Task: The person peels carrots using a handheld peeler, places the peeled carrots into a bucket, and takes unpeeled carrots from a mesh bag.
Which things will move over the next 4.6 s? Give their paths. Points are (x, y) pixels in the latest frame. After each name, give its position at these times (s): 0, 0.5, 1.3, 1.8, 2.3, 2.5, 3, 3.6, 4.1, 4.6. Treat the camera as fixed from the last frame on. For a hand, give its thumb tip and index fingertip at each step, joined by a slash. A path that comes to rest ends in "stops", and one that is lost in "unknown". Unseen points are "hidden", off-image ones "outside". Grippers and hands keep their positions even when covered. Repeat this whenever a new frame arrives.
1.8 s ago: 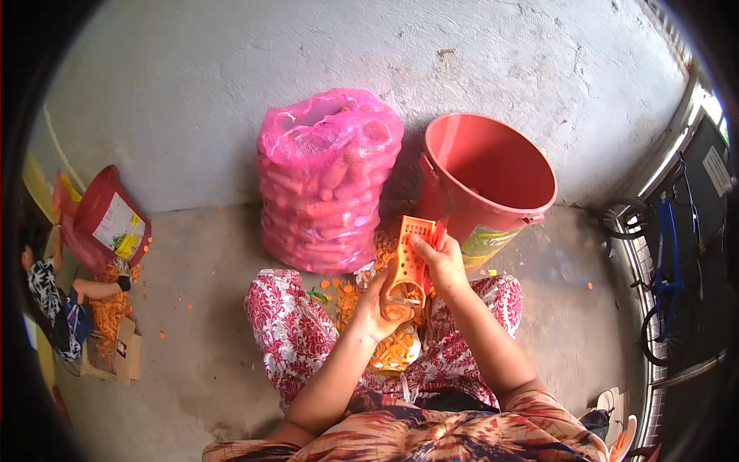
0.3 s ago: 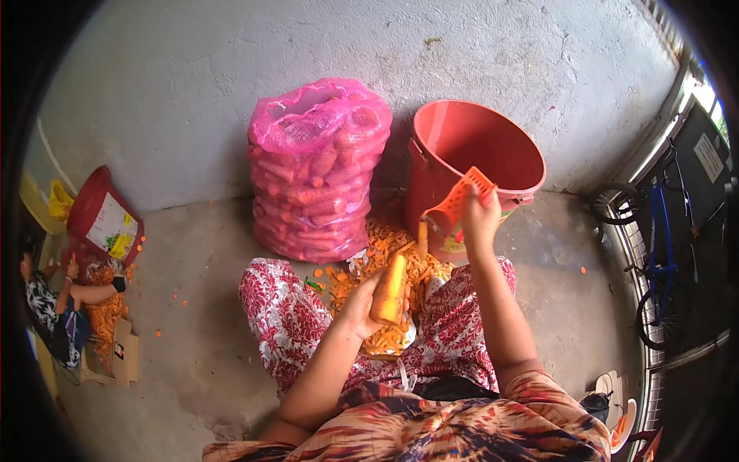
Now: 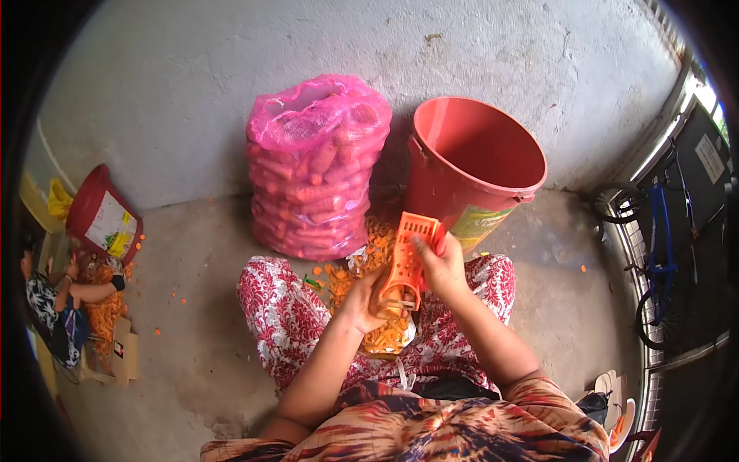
orange plastic peeler-grater: (409, 259) (438, 217) (424, 235) (445, 211) (406, 263) (404, 265) (448, 217) (410, 254) (404, 263) (446, 215)
small red-handled knife: (441, 237) (473, 198) (452, 221) (473, 203) (433, 242) (431, 241) (477, 205) (437, 236) (436, 244) (475, 205)
left hand: (381, 266)/(405, 267) (379, 266)/(402, 269) (379, 268)/(401, 270) (381, 274)/(403, 279) (379, 269)/(401, 270) (383, 269)/(405, 271) (382, 275)/(404, 278) (386, 273)/(405, 280) (379, 269)/(400, 272) (386, 280)/(410, 289)
right hand: (412, 239)/(410, 231) (446, 202)/(446, 197) (426, 217)/(425, 210) (453, 198)/(454, 196) (408, 242)/(404, 237) (406, 244)/(403, 239) (455, 204)/(453, 203) (416, 236)/(414, 234) (409, 242)/(406, 238) (454, 200)/(454, 198)

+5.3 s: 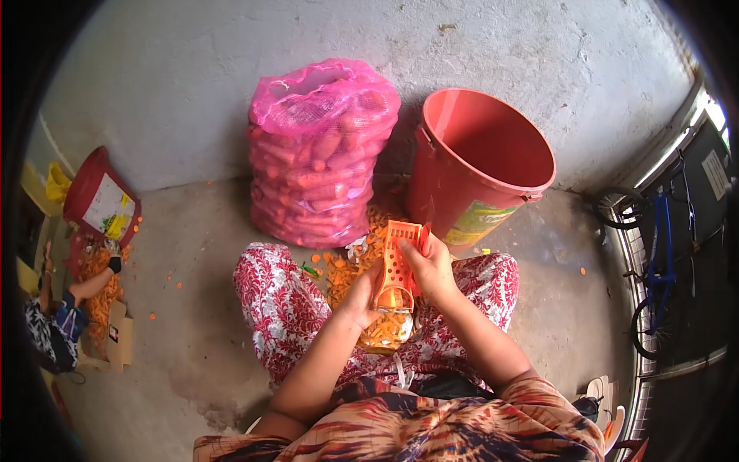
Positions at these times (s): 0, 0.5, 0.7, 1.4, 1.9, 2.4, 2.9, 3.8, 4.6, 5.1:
orange plastic peeler-grater: (398, 263) (422, 243) (402, 264) (448, 214) (401, 267) (446, 215) (403, 268) (436, 234) (449, 214) (399, 268)
small red-handled knife: (425, 234) (453, 226) (433, 241) (476, 204) (431, 244) (474, 202) (435, 248) (467, 216) (478, 205) (428, 245)
left hand: (373, 253)/(398, 257) (374, 270)/(397, 273) (377, 264)/(396, 262) (382, 276)/(403, 285) (378, 265)/(398, 265) (387, 280)/(407, 290) (380, 266)/(400, 266) (376, 275)/(397, 281) (381, 277)/(404, 285) (379, 268)/(398, 267)
right hand: (401, 240)/(398, 240) (426, 225)/(424, 220) (406, 243)/(405, 238) (452, 200)/(453, 203) (403, 248)/(400, 243) (454, 200)/(453, 199) (410, 248)/(406, 243) (444, 215)/(443, 213) (458, 200)/(458, 200) (403, 248)/(400, 246)

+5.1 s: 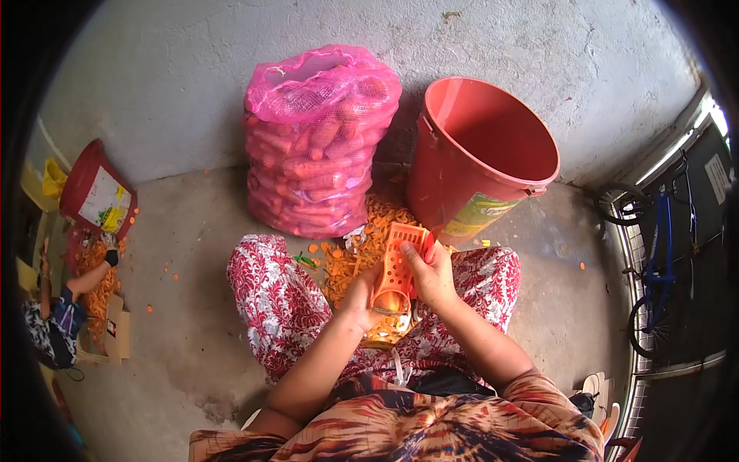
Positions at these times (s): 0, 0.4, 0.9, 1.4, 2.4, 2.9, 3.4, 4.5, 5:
large carrot: (389, 300) (397, 305) (389, 302) (394, 306) (381, 297) (379, 298) (380, 298) (364, 277) (360, 284)
orange plastic peeler-grater: (398, 264) (447, 213) (399, 265) (456, 211) (435, 242) (400, 272) (433, 239) (394, 312) (393, 319)
small red-handled knife: (430, 240) (476, 201) (434, 242) (486, 208) (474, 223) (439, 247) (466, 219) (387, 282) (382, 291)
left hand: (378, 263)/(398, 262) (390, 277)/(411, 288) (379, 263)/(400, 266) (383, 279)/(406, 285) (379, 280)/(392, 278) (371, 265)/(394, 269) (391, 282)/(393, 281) (373, 284)/(361, 274) (368, 289)/(360, 279)
right hand: (403, 244)/(400, 241) (454, 202)/(453, 203) (406, 244)/(403, 240) (468, 199)/(465, 200) (445, 223)/(440, 220) (407, 252)/(404, 248) (439, 223)/(441, 222) (386, 295)/(380, 289) (385, 301)/(385, 301)

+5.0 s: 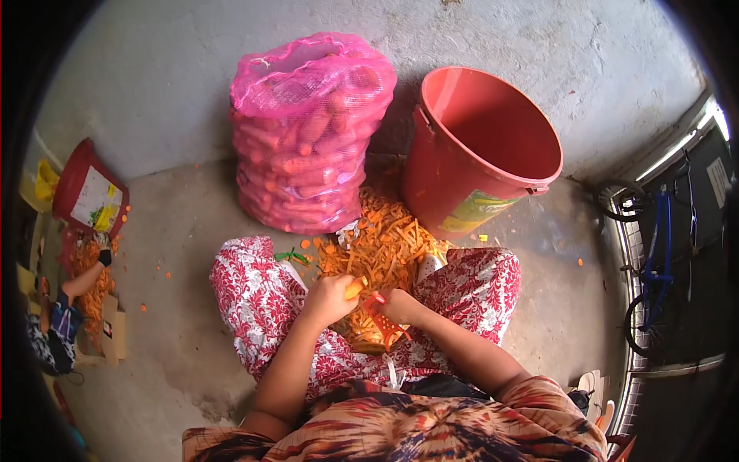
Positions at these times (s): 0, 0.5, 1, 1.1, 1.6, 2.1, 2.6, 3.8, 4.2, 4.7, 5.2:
large carrot: (351, 290) (348, 299) (347, 303) (351, 303) (396, 279) (394, 276) (379, 282) (356, 271) (361, 275) stops
orange plastic peeler-grater: (386, 323) (382, 322) (383, 323) (384, 323) (379, 321) (380, 312) (391, 313) (380, 309) stops
small red-handled knife: (374, 295) (372, 292) (368, 291) (370, 290) (376, 282) (382, 274) (388, 266) (374, 279) stops
left hand: (360, 295)/(351, 285) (364, 301)/(360, 295) (353, 288)/(365, 303) (363, 292)/(369, 304) (408, 288)/(404, 278) (397, 284)/(391, 268) (383, 298)/(377, 268) (358, 278)/(351, 257) (366, 287)/(359, 265) (363, 289)/(359, 271) (363, 289)/(360, 279)
right hand: (378, 306)/(378, 305) (374, 303)/(373, 302) (368, 301)/(372, 301) (370, 299)/(374, 300) (368, 299)/(365, 296) (375, 284)/(369, 278) (381, 273)/(387, 270) (374, 297)/(374, 293) stops

